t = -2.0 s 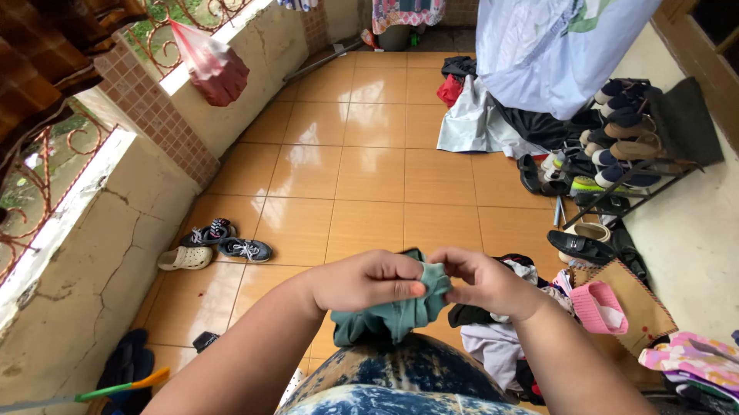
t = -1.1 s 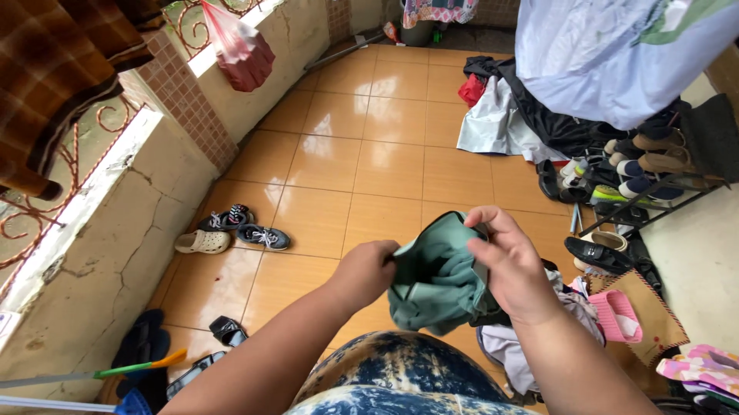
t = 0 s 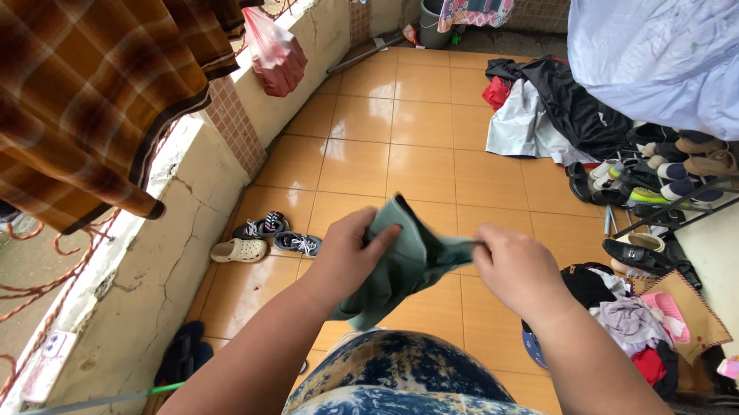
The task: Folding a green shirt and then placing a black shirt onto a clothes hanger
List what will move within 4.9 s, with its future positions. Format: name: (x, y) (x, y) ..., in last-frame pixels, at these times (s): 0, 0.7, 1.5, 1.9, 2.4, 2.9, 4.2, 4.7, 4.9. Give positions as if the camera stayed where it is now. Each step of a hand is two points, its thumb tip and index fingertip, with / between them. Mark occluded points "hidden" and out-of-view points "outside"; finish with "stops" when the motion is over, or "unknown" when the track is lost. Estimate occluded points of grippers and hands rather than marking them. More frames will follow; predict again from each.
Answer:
green garment: (398, 263) (427, 267) (500, 283) (554, 309) (662, 341) (684, 356) (554, 303) (465, 284) (451, 276)
left hand: (395, 225)/(376, 240) (428, 249)/(411, 235) (465, 227)/(470, 214) (492, 229)/(500, 232) (593, 338)/(588, 289) (611, 324)/(618, 314) (507, 259)/(482, 245) (426, 232)/(427, 240) (416, 236)/(422, 239)
right hand: (482, 247)/(476, 250) (480, 242)/(475, 228) (586, 256)/(573, 253) (609, 296)/(602, 295) (716, 289)/(699, 282) outside (609, 295)/(604, 274) (532, 250)/(521, 249) (505, 234)/(499, 234)

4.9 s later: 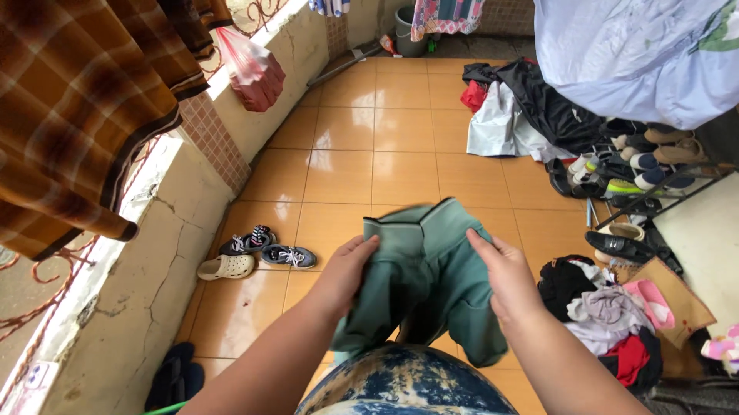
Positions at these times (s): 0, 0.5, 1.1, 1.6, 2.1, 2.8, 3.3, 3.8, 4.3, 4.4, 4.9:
green garment: (418, 277) (366, 255) (348, 280) (386, 281) (421, 270) (464, 265) (543, 310) (611, 335) (568, 318) (563, 307) (522, 295)
left hand: (381, 240)/(389, 242) (379, 242)/(385, 230) (356, 251)/(372, 255) (354, 284)/(343, 253) (360, 264)/(357, 256) (395, 254)/(382, 222) (446, 219)/(456, 207) (576, 246)/(569, 263) (560, 298)/(563, 303) (546, 277)/(548, 286) (511, 266)/(519, 275)
right hand: (467, 232)/(463, 232) (377, 275)/(365, 239) (385, 273)/(393, 226) (407, 244)/(409, 233) (452, 233)/(451, 233) (549, 247)/(544, 236) (647, 297)/(628, 302) (710, 306)/(702, 338) (623, 276)/(594, 264) (629, 260)/(597, 258) (611, 274)/(600, 254)

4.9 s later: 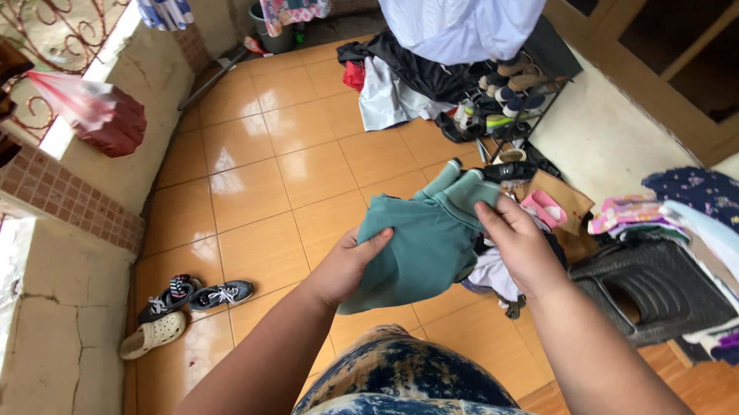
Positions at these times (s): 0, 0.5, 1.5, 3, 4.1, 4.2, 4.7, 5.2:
green garment: (416, 248) (394, 305) (439, 261) outside outside outside outside outside
left hand: (396, 225)/(407, 231) (391, 269)/(406, 271) (386, 312)/(405, 289) (577, 289)/(574, 290) (732, 188)/(700, 192) (712, 172)/(680, 175) (709, 106)/(700, 103) (658, 176)/(650, 179)
right hand: (476, 201)/(465, 187) (419, 308)/(424, 257) (474, 282)/(477, 245) outside outside outside outside outside

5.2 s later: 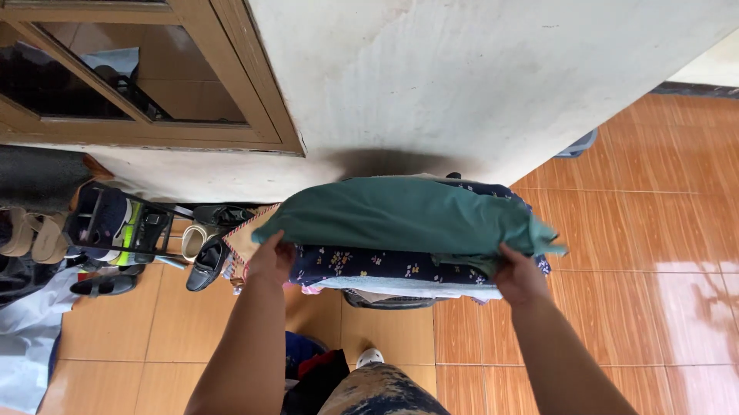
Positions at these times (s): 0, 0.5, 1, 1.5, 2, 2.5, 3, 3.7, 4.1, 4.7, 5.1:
left hand: (282, 226)/(281, 233) (288, 247)/(291, 253) (274, 241)/(278, 248) (279, 244)/(283, 251) (272, 234)/(278, 241) (274, 233)/(271, 235) (273, 256)/(241, 246) (368, 238)/(352, 201) (374, 219)/(357, 185) (289, 198)/(284, 200) (285, 201)/(280, 205)
right hand: (501, 236)/(499, 231) (521, 240)/(513, 244) (523, 241)/(521, 240) (522, 214)/(520, 203) (529, 205)/(525, 208) (530, 237)/(531, 238) (523, 268)/(562, 266) (481, 237)/(505, 221) (451, 221)/(468, 192) (434, 219)/(462, 189) (434, 222)/(461, 194)

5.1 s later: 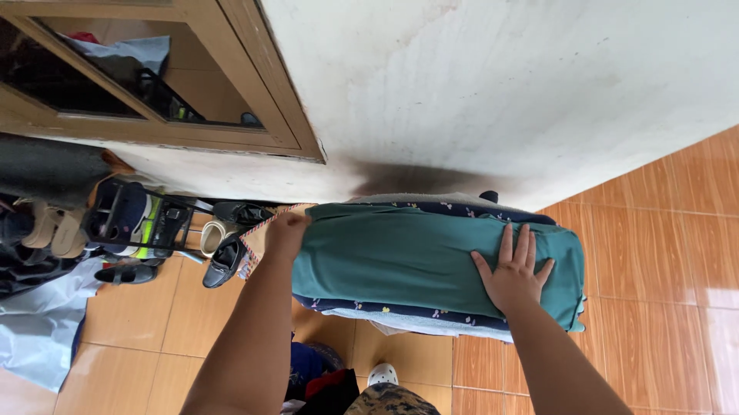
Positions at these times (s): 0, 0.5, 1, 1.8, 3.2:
left hand: (313, 218)/(309, 221) (246, 281)/(246, 272) outside outside unknown
right hand: (474, 255)/(507, 225) (469, 250)/(499, 219) (395, 265)/(384, 229) outside outside

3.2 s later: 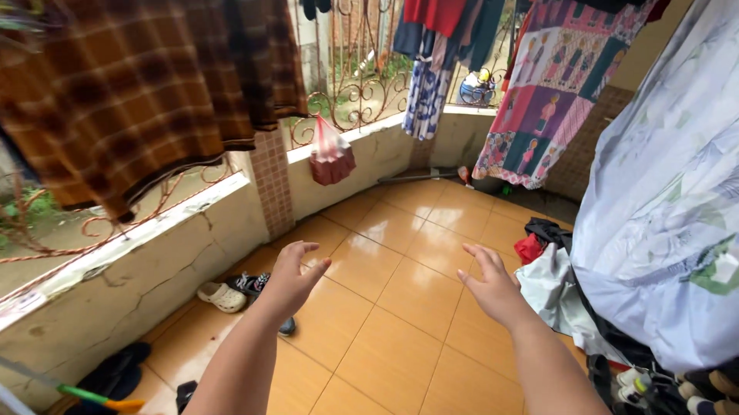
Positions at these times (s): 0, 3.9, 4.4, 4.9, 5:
beige underwear: hidden outside (668, 7) (575, 130) (562, 148)
thin wire hanger: hidden outside outside (604, 108) (601, 127)
right hand: (460, 272)/(465, 246) outside outside (576, 133)/(618, 117) (555, 152)/(594, 146)

